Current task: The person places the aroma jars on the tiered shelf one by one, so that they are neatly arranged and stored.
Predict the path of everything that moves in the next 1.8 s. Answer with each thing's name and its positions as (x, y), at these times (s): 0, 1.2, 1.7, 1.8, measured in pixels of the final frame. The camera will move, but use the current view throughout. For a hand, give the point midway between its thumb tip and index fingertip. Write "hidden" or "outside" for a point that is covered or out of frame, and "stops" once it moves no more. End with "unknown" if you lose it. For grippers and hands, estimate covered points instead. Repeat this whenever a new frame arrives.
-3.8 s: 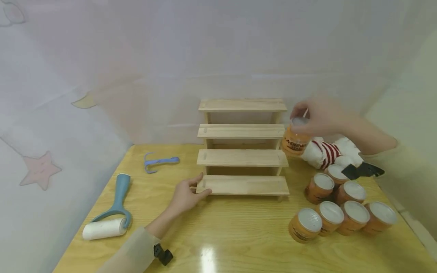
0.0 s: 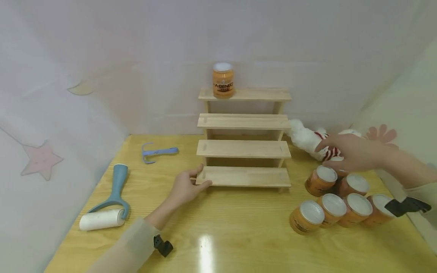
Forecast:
orange aroma jar with white lid: (321, 181) (319, 179) (322, 136) (321, 128)
right hand: (313, 161) (311, 175) (314, 129) (313, 120)

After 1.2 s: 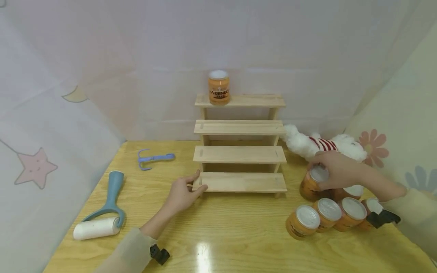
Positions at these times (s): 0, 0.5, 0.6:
orange aroma jar with white lid: (314, 183) (316, 141) (315, 134)
right hand: (307, 179) (308, 134) (307, 126)

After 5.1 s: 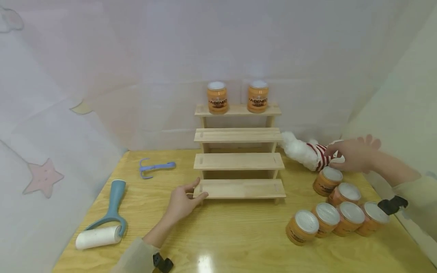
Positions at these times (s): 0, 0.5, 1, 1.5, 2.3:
orange aroma jar with white lid: (328, 181) (325, 182) (325, 182) (326, 164) (292, 137)
right hand: (319, 160) (315, 177) (316, 177) (319, 157) (284, 129)

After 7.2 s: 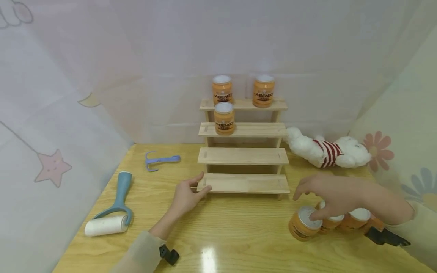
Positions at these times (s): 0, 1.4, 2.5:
orange aroma jar with white lid: (305, 224) (305, 167) (271, 120)
right hand: (293, 211) (299, 163) (265, 115)

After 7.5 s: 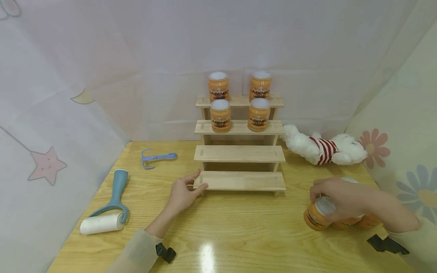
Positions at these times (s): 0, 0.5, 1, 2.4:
orange aroma jar with white lid: (320, 213) (313, 203) (292, 173) (233, 148)
right hand: (312, 214) (309, 199) (288, 170) (227, 147)

